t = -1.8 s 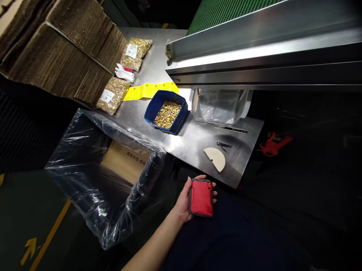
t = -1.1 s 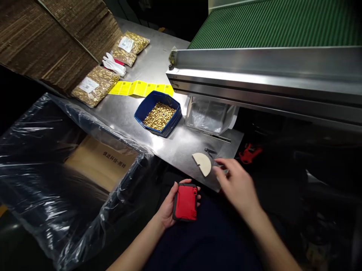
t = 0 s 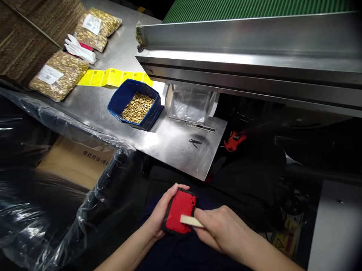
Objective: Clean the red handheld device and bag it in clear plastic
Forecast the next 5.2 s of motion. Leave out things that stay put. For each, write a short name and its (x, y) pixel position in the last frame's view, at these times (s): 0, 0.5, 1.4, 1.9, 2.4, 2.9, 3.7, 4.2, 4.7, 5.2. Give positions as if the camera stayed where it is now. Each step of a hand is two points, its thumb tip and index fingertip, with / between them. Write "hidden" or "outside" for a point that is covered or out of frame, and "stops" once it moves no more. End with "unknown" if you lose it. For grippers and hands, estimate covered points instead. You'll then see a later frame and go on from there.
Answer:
red and black handheld device: (179, 212) (179, 211) (178, 208) (178, 209) (176, 207) stops
beige half-round scraper: (192, 221) (193, 221) (185, 213) (189, 217) (194, 210) (193, 209) (192, 212) (194, 203) (189, 197) (180, 203)
right hand: (197, 221)/(200, 224) (194, 219)/(197, 220) (191, 217)/(193, 219) (192, 215)/(194, 217) (194, 214)/(194, 215) (193, 215)/(194, 216) (192, 214)/(195, 216) (192, 211)/(193, 212) (191, 210)/(194, 211) (185, 209)/(187, 209)

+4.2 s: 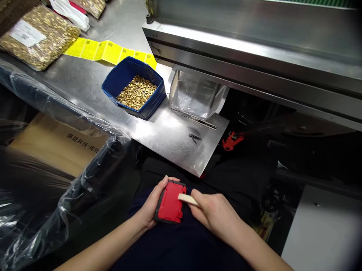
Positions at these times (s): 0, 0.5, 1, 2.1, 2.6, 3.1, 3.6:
red and black handheld device: (170, 201) (170, 199) (170, 200) (146, 188) (148, 191) (148, 193) (160, 194)
beige half-round scraper: (189, 199) (185, 193) (175, 199) (159, 132) stops
orange air blow gun: (231, 140) (231, 140) (231, 140) (225, 169) (180, 203) (195, 195) (203, 199)
left hand: (169, 177)/(178, 182) (169, 176)/(178, 181) (168, 175)/(177, 181) (144, 173)/(150, 165) (148, 177)/(151, 168) (155, 207)/(156, 173) (168, 193)/(163, 164)
right hand: (188, 208)/(188, 209) (187, 207)/(189, 208) (181, 205)/(183, 205) (233, 167)/(219, 159) (189, 206)/(192, 206) (196, 206)/(209, 202) (205, 212)/(222, 211)

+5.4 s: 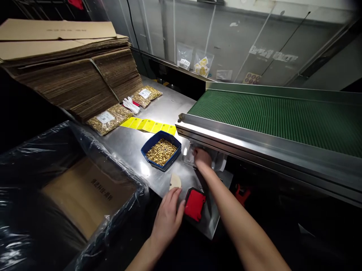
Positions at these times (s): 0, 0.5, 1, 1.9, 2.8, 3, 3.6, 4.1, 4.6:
red and black handheld device: (195, 205) (195, 205) (195, 205) (195, 205) (191, 217) (179, 244) (193, 233) (199, 242) (198, 253)
small clear plastic bag: (192, 154) (198, 156) (234, 212) (220, 219) (167, 221) (173, 223) (191, 224) (200, 239) (206, 251)
left hand: (184, 202)/(184, 189) (186, 186)/(189, 175) (229, 209)/(225, 214) (209, 229)/(210, 231) (168, 230)/(159, 232) (167, 225)/(163, 233) (185, 236)/(190, 230) outside/(220, 254) outside/(205, 228)
right hand: (195, 153)/(194, 154) (204, 157)/(199, 156) (245, 207)/(239, 211) (226, 233)/(227, 237) (193, 237)/(190, 232) (191, 259)/(188, 253) (197, 253)/(194, 250) (201, 252)/(198, 260) (219, 264)/(218, 266)

